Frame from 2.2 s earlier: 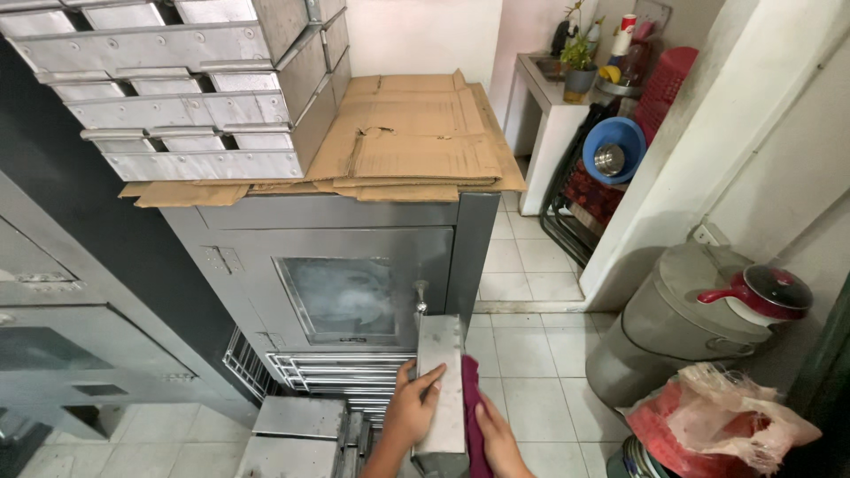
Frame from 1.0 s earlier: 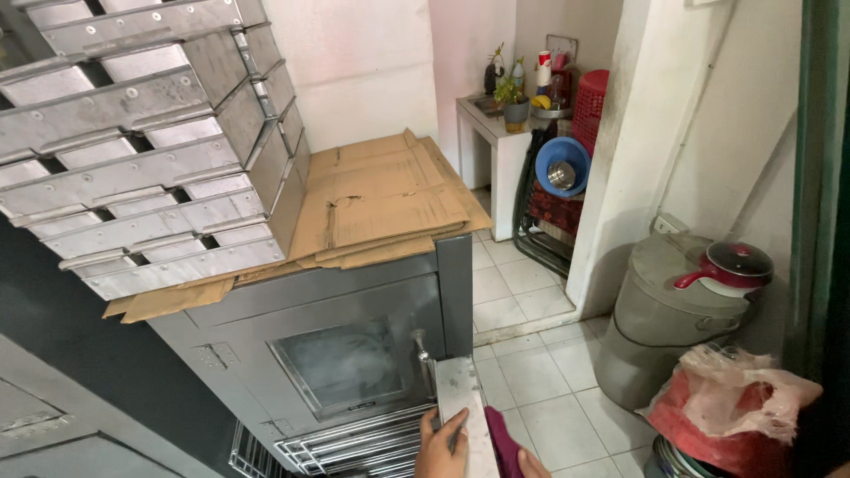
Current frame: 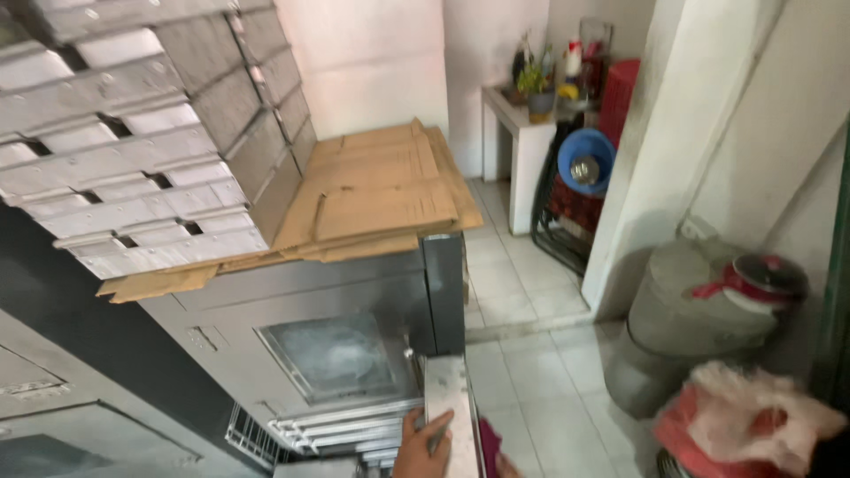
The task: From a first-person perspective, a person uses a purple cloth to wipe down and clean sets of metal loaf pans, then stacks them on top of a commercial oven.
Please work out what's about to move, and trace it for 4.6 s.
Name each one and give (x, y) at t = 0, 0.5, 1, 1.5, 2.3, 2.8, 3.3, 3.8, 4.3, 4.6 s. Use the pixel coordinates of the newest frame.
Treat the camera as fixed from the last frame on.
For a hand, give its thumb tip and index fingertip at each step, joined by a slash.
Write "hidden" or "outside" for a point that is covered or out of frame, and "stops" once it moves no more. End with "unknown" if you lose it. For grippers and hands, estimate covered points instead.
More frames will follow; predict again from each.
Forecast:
set of metal loaf pans: (449, 420) (442, 439) (442, 436) (445, 430) (441, 412) (445, 438) (442, 430) (452, 415) stops
purple cloth: (489, 447) (477, 474) (471, 414) (471, 406) (467, 391) (480, 434) (502, 475) (539, 476) (492, 435) (486, 407)
left hand: (448, 435)/(453, 420) (435, 442)/(440, 424) (436, 444)/(441, 420) (441, 438)/(445, 416) (439, 426)/(442, 406) (442, 425)/(444, 406) (443, 431)/(447, 409) (452, 433)/(456, 410) (459, 431)/(463, 410) (451, 436)/(455, 412)
right hand: (496, 440)/(493, 443) (479, 474)/(476, 448) (474, 405)/(472, 390) (482, 385)/(477, 376) (472, 378)/(469, 361) (476, 399)/(471, 405) (508, 470)/(495, 458) (562, 468)/(538, 465) (485, 431)/(483, 431) (493, 391)/(490, 391)

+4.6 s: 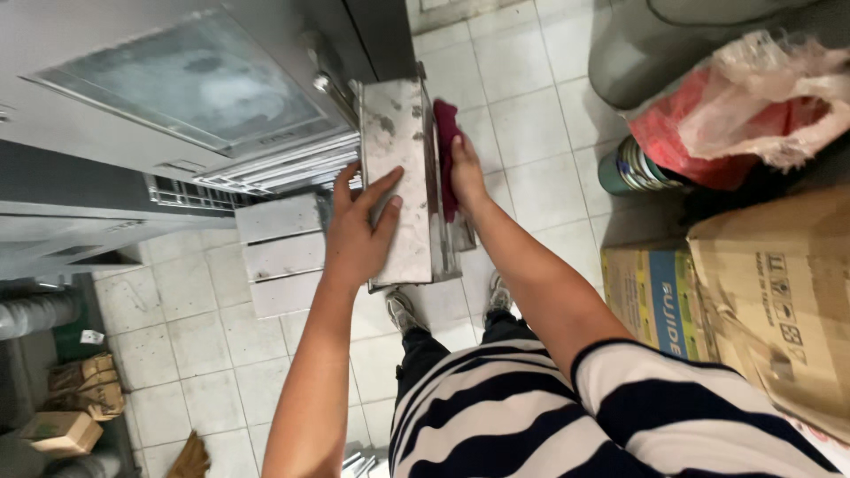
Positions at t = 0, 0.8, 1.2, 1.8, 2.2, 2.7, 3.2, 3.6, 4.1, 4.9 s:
set of metal loaf pans: (402, 183) (412, 204) (405, 196) (409, 209) (390, 214) (385, 215) (386, 217) (384, 221) (378, 193) (359, 188)
purple cloth: (445, 153) (460, 232) (449, 211) (504, 186) (485, 223) (479, 194) (481, 174) (473, 243) (473, 204) (362, 225)
left hand: (397, 210)/(399, 178) (459, 243)/(414, 187) (441, 228)/(398, 153) (375, 279)/(411, 195) (394, 259)/(397, 172) (402, 247)/(388, 166) (402, 248)/(389, 166) (402, 254)/(388, 174) (401, 218)/(380, 134) (385, 209)/(364, 126)
right hand: (454, 134)/(451, 128) (453, 223)/(450, 211) (449, 217)/(452, 196) (524, 186)/(515, 174) (482, 206)/(475, 198) (485, 199)/(483, 187) (488, 179)/(481, 162) (465, 213)/(467, 210) (476, 220)/(481, 200) (355, 264)/(354, 256)

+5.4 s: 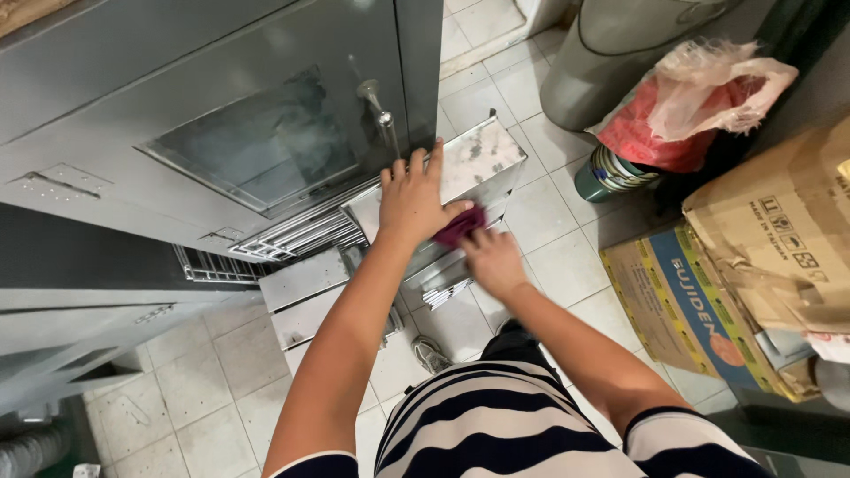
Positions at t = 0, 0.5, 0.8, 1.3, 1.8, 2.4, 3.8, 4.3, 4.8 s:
purple cloth: (460, 227) (478, 222) (422, 258) (521, 212) (467, 247) (486, 212) (486, 198) (484, 198) (418, 245)
left hand: (468, 215)/(439, 149) (466, 218)/(435, 153) (467, 219)/(436, 154) (465, 220)/(434, 156) (460, 215)/(426, 153) (474, 199)/(431, 153) (467, 181)/(430, 149) (446, 167)/(424, 147) (447, 168)/(421, 145)
right hand: (470, 262)/(462, 252) (465, 258)/(464, 249) (422, 291)/(416, 284) (519, 239)/(520, 225) (484, 240)/(491, 230) (490, 205)/(503, 199) (466, 224)/(478, 209) (459, 221)/(471, 207) (434, 275)/(420, 274)

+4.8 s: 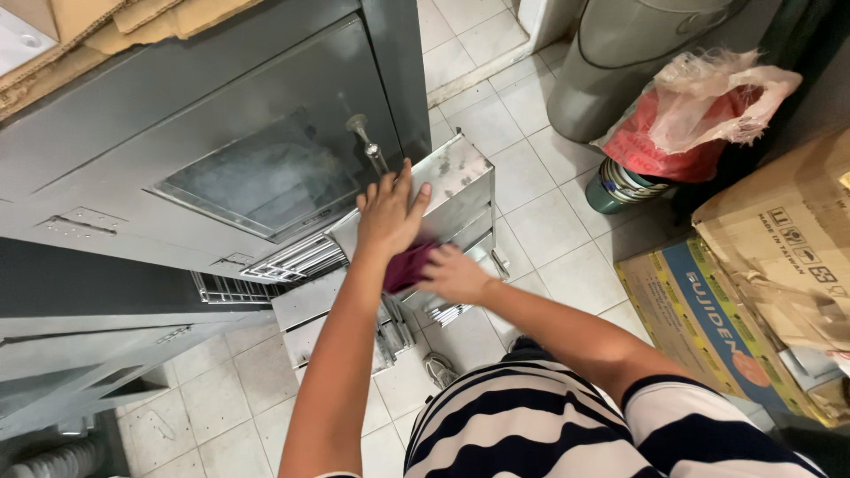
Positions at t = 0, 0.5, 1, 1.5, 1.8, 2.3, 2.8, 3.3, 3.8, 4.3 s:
purple cloth: (409, 267) (456, 228) (486, 212) (449, 246) (478, 220) (429, 264) (428, 271) (458, 252) (491, 240) (473, 238)
left hand: (431, 194)/(409, 171) (442, 194)/(413, 170) (446, 195)/(416, 171) (441, 194)/(414, 172) (443, 198)/(415, 175) (434, 198)/(412, 177) (444, 201)/(417, 177) (447, 201)/(420, 178) (441, 202)/(417, 180) (312, 177)/(364, 151)
right hand: (424, 296)/(412, 295) (427, 262)/(427, 240) (461, 241)/(468, 223) (459, 271)/(464, 276) (457, 254)/(454, 243) (449, 284)/(453, 287) (430, 302)/(434, 307) (462, 281)/(477, 281) (488, 260)/(491, 237) (456, 258)/(464, 236)

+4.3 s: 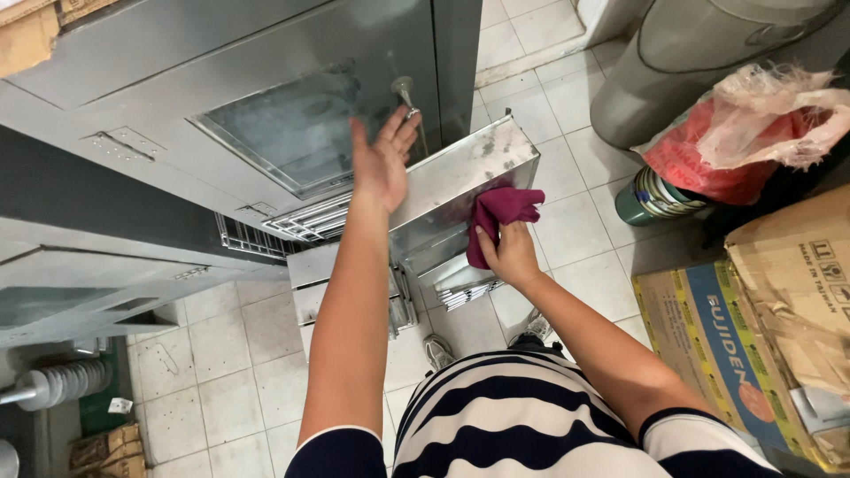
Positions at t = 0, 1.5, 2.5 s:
purple cloth: (499, 216) (497, 193) (500, 149)
left hand: (350, 128)/(405, 111) (438, 213)/(424, 173) (459, 239)/(427, 163)
right hand: (479, 235)/(490, 214) (489, 207)/(507, 176) (501, 180)/(489, 163)

